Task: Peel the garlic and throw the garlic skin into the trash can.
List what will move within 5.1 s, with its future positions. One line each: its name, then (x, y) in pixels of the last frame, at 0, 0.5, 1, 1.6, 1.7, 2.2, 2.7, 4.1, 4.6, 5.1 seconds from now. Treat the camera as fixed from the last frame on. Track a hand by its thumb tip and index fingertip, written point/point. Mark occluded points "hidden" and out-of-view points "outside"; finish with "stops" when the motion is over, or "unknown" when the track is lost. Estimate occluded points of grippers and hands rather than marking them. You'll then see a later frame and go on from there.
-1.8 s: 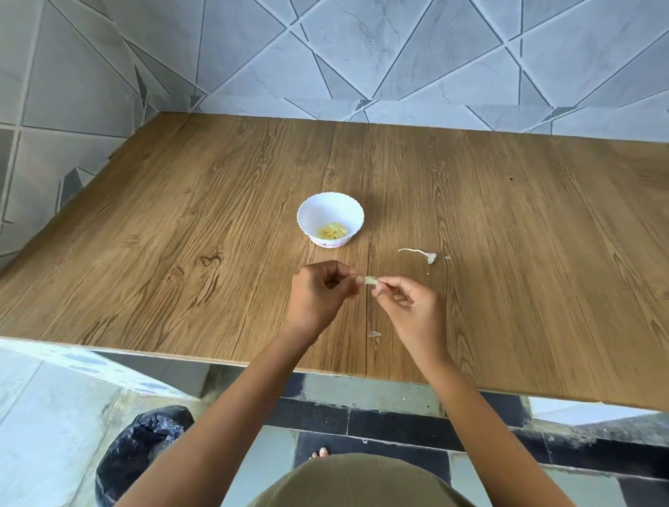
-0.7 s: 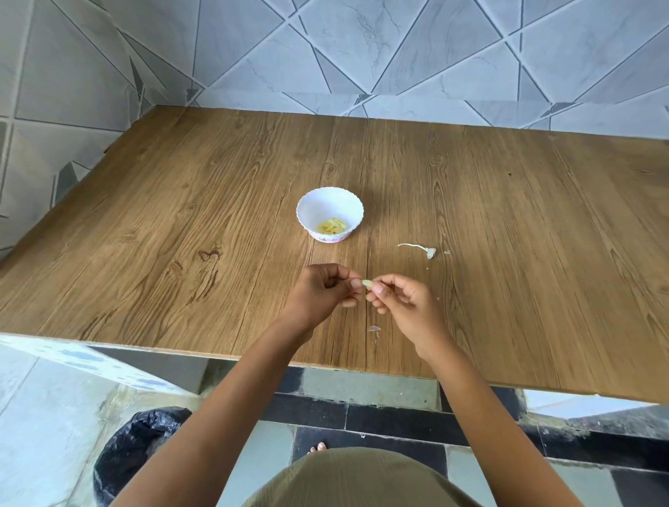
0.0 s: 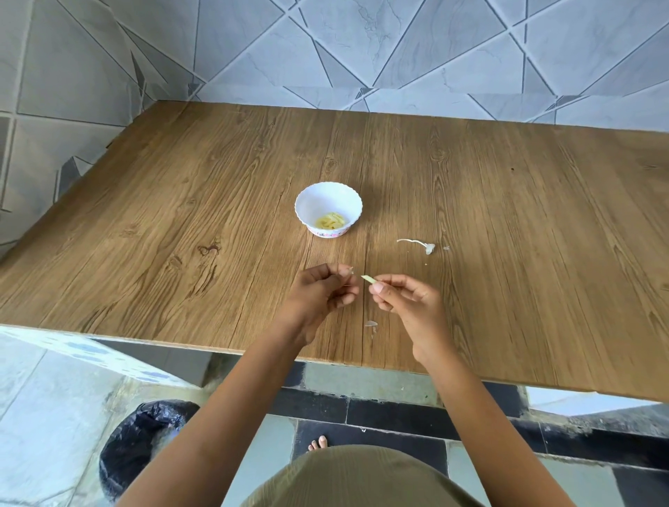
garlic clove: (369, 279) (378, 282) (327, 263) (321, 259) (319, 259) (314, 257) stops
dry garlic stem with root base: (423, 245) (423, 245) (423, 245) (423, 245) (423, 245) (402, 243) (338, 282) (309, 289) (317, 298) (305, 294)
thin garlic skin sliver: (351, 271) (356, 301) (351, 299) (351, 299) (351, 299) (351, 299) (351, 299) (351, 299) hidden hidden
left hand: (349, 275)/(355, 275) (349, 291)/(357, 288) (326, 264)/(326, 260) (346, 261)/(352, 256) (362, 264)/(367, 259) (361, 250)/(373, 255) (320, 262)/(347, 261) (296, 266)/(322, 268) (304, 275)/(330, 279) (310, 277)/(321, 277)
right hand: (373, 286)/(374, 279) (379, 292)/(382, 284) (381, 288)/(382, 281) (427, 259)/(437, 240) (429, 254)/(448, 234) (408, 253)/(406, 247) (392, 263)/(397, 246) (364, 335)/(345, 312) (362, 303)/(353, 294) (318, 294)/(304, 286)

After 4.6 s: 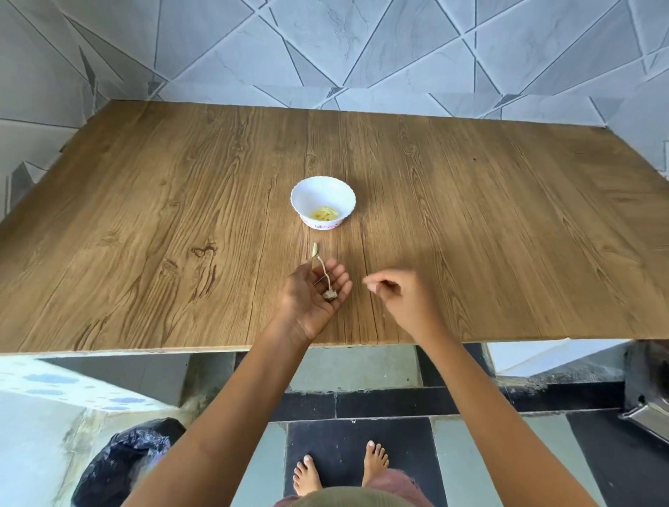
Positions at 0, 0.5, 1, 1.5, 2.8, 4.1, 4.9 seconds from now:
dry garlic stem with root base: (329, 285) (318, 282) (306, 279) (316, 284) (293, 292) (302, 271) (106, 408)
left hand: (312, 265)/(339, 266) (319, 266)/(334, 264) (287, 264)/(313, 257) (298, 267)/(320, 262) (272, 278)/(297, 270) (290, 275)/(309, 275) (76, 401)/(94, 381)
right hand: (372, 285)/(363, 278) (332, 280)/(317, 274) (339, 274)/(336, 263) (322, 272)/(306, 265) (361, 311)/(337, 301) (306, 287)/(304, 286) (143, 367)/(126, 360)

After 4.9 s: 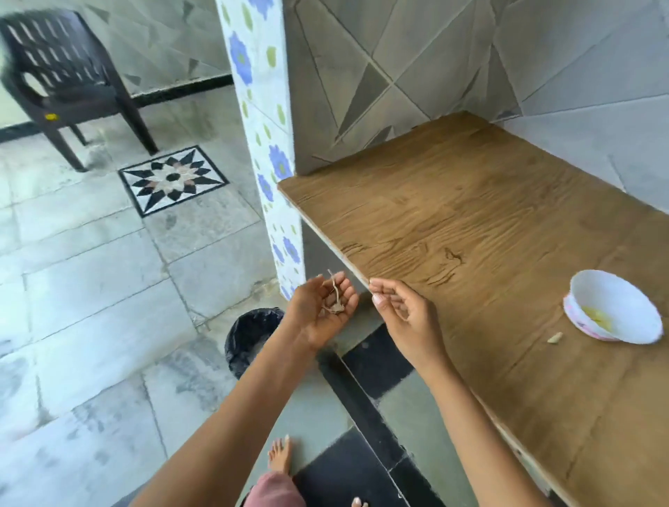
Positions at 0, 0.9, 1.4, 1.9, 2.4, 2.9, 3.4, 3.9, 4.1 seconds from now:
left hand: (326, 280)/(347, 279) (250, 328)/(259, 333) (243, 334)/(250, 336) (229, 330)/(236, 334) (232, 297)/(234, 293) (355, 293)/(356, 271) (558, 359)/(565, 339) (603, 305)/(612, 304) (606, 297)/(618, 308)
right hand: (374, 298)/(369, 284) (264, 336)/(260, 337) (260, 337)/(264, 336) (247, 330)/(251, 335) (257, 296)/(264, 290) (394, 319)/(411, 300) (657, 454)/(660, 437) (642, 426)/(659, 405) (641, 424)/(661, 405)

